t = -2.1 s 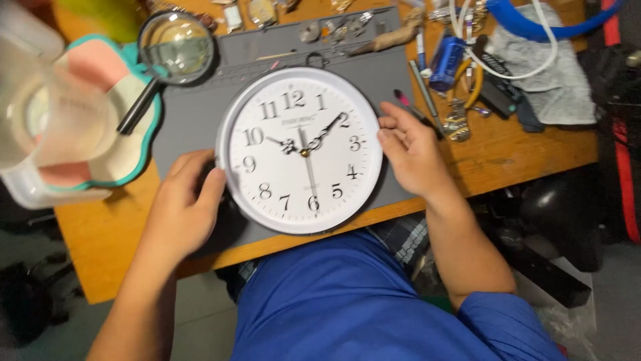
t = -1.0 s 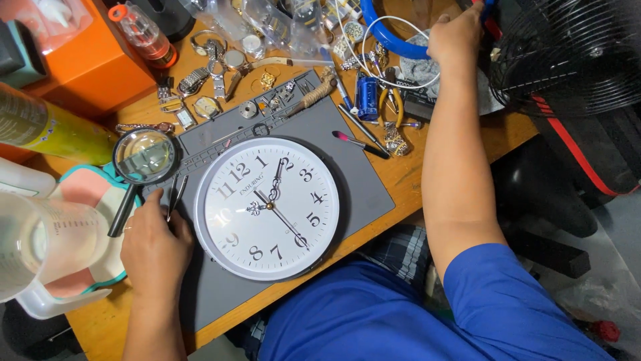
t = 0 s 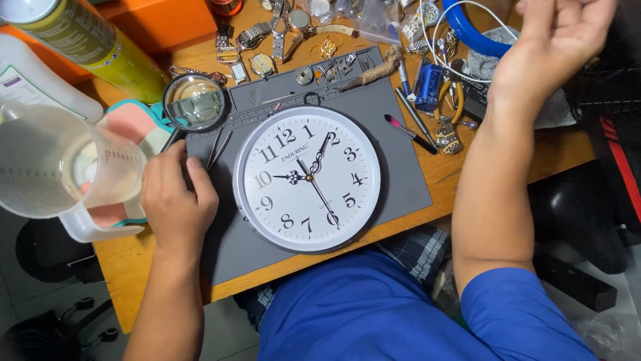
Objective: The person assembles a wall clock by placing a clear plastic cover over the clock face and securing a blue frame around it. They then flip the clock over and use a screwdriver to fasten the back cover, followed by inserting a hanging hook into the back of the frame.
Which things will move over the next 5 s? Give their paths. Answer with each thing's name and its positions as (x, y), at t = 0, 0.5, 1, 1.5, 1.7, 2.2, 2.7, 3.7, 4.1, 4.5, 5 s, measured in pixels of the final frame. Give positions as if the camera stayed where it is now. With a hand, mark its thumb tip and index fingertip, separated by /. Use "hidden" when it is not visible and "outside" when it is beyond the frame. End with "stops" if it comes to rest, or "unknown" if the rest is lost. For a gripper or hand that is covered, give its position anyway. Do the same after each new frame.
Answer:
white-faced wall clock with black back: (309, 178) (309, 178) (309, 178) (309, 178) (309, 178) (309, 178) (309, 178) (309, 178) (305, 175) (403, 118) (385, 163)
clear round clock cover: hidden (356, 73) (342, 63) (375, 70) (388, 69) (389, 61) (374, 46) (196, 99) (199, 110) (189, 112) (197, 113)
small pink-bristled brush: (410, 133) (410, 133) (411, 134) (479, 19) (452, 31) (454, 54) (456, 73) (447, 91) stops
left hand: (191, 161)/(184, 143) (275, 111)/(280, 78) (288, 82)/(287, 54) (333, 98)/(332, 63) (336, 99)/(339, 65) (340, 84)/(343, 50) (325, 55)/(322, 22) (135, 161)/(126, 124) (143, 167)/(137, 132) (133, 174)/(126, 138) (133, 177)/(126, 141)
right hand: outside/(547, 0) (418, 127)/(425, 108) (425, 149)/(427, 142) (493, 37)/(480, 41) (493, 34)/(471, 9) (485, 22)/(475, 16) (475, 99)/(458, 82) (437, 123)/(457, 97) (376, 171)/(374, 160) (492, 177)/(511, 160) (485, 200)/(504, 188)

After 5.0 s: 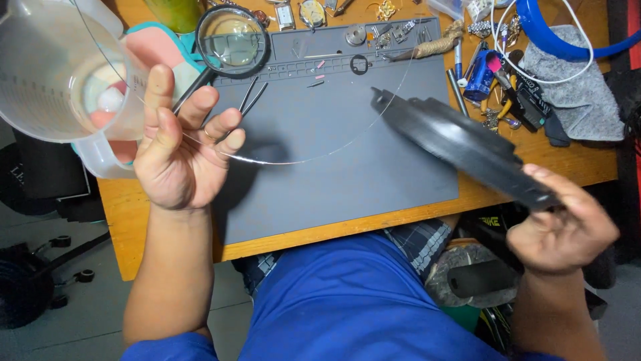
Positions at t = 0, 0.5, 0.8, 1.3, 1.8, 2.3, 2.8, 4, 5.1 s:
white-faced wall clock with black back: (463, 148) (472, 97) (367, 125) (358, 129) (357, 128) (362, 129) (361, 131) (363, 134) (340, 144)
clear round clock cover: (245, 55) (341, 111) (368, 147) (348, 132) (350, 131) (353, 131) (356, 133) (363, 132) (338, 143)
left hand: (165, 115)/(163, 72) (223, 156)/(233, 118) (276, 194)/(291, 164) (275, 181)/(282, 153) (276, 173)/(284, 149) (278, 169)/(287, 146) (285, 167)/(295, 147) (301, 156)/(272, 123) (273, 151)/(274, 144)
right hand: (547, 203)/(574, 195) (543, 152)/(559, 128) (449, 156)/(449, 128) (437, 163)/(437, 136) (436, 164)/(438, 138) (436, 163)/(437, 141) (434, 164)/(432, 144) (430, 165)/(431, 144) (566, 55)/(605, 6)

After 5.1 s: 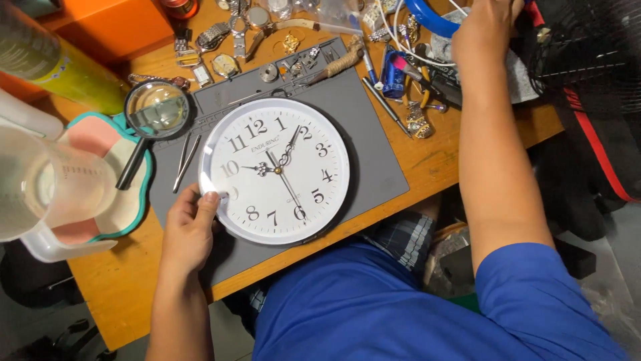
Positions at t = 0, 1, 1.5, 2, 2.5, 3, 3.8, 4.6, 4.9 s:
blue ring clock frame: (466, 8) (368, 28) (274, 150) (271, 134) (256, 192) (268, 168) (273, 158) stops
left hand: (212, 194)/(217, 187) (191, 203)/(168, 188) (191, 222)/(214, 221) (239, 247)/(246, 233) (167, 206)/(191, 196) (193, 209)/(212, 218) (201, 205)/(219, 206) (204, 204)/(215, 209) (205, 202)/(213, 209)
right hand: (465, 33)/outside (443, 20)/(437, 15) (361, 132)/(358, 128) (374, 130)/(380, 110) (343, 213)/(324, 154) (343, 134)/(329, 111) (338, 120)/(334, 103) (336, 134)/(340, 131) (330, 131)/(345, 143)

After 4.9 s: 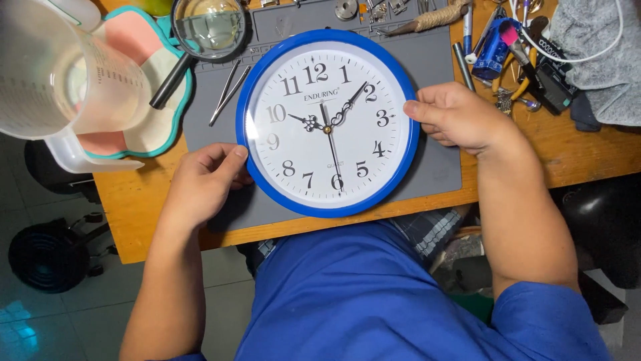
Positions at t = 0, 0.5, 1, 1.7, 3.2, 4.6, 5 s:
white-faced wall clock with black back: (327, 125) (352, 185) (320, 173) (328, 122) (335, 142) stops
blue ring clock frame: (327, 123) (358, 241) (321, 171) (328, 120) (334, 137) stops
dark gray precision screwdriver: (464, 70) (464, 70) (464, 70) (464, 70) (464, 70) outside outside
silver screwdriver bit: hidden hidden hidden hidden hidden (331, 18) (324, 0)
left hand: (243, 148)/(248, 156) (164, 197)/(192, 170) (234, 185)/(235, 171) (235, 139)/(238, 125) (359, 175)/(354, 123) (384, 174)/(399, 119) (385, 172)/(399, 112)
right hand: (402, 104)/(414, 123) (508, 131)/(463, 115) (400, 162)/(401, 127) (408, 113)/(412, 81) (403, 126)/(402, 88) outside outside

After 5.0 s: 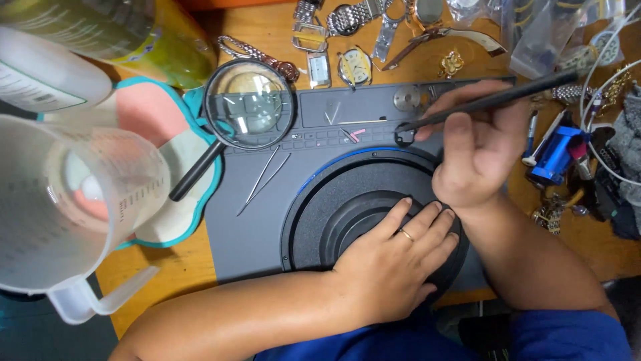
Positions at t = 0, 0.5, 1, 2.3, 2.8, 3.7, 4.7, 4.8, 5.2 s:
dark gray precision screwdriver: (493, 100) (532, 133) (525, 135) (552, 196) (616, 180) (542, 118) (519, 123) (514, 134) (519, 145)
twine-wrapped knife tool: (508, 119) (508, 119) (508, 119) (508, 119) (508, 119) (508, 119) (489, 143) (490, 149) (515, 179)
silver screwdriver bit: (403, 127) (446, 123) (445, 123) (435, 185) (428, 177) hidden hidden hidden hidden
left hand: (433, 293)/(457, 234) (434, 291)/(460, 234) (439, 290)/(460, 237) (417, 180)/(415, 184) (405, 181)/(411, 189) (411, 169)/(411, 172) (415, 174)/(416, 177) stops
right hand: (455, 111)/(461, 99) (500, 132)/(505, 126) (491, 131)/(487, 123) (512, 193)/(526, 178) (628, 184)/(626, 166) (529, 110)/(526, 110) (505, 121)/(518, 134) (502, 132)/(518, 156) (512, 155)/(521, 134)

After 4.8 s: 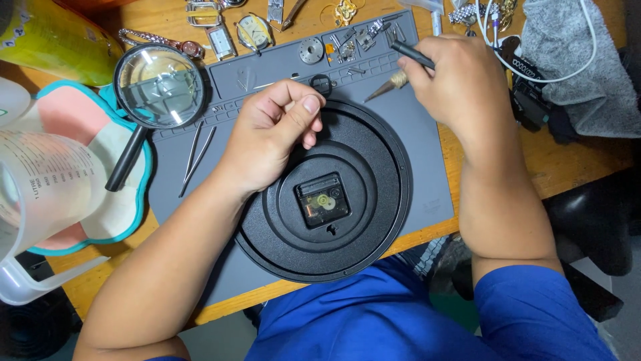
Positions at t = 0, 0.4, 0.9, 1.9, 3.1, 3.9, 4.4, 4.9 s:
dark gray precision screwdriver: (417, 57) (428, 68) (409, 39) (443, 74) (359, 109) (408, 96) (392, 92) (385, 91)
twine-wrapped knife tool: (403, 78) (435, 102) hidden hidden (414, 65) stops
silver screwdriver bit: hidden hidden hidden (378, 76) (328, 103) (315, 93) (306, 87) (307, 89)
left hand: (315, 103)/(321, 108) (315, 103)/(321, 109) (314, 104)/(321, 109) (310, 96)/(320, 100) (319, 101)/(327, 107) (299, 88)/(309, 98) (294, 85)/(307, 91) (295, 85)/(306, 92)
right hand: (407, 59)/(428, 78) (426, 80)/(429, 58) (412, 38)/(395, 17) (395, 67)/(399, 70) (340, 95)/(339, 94) (404, 95)/(390, 81) (385, 91)/(374, 77) (376, 89)/(368, 75)

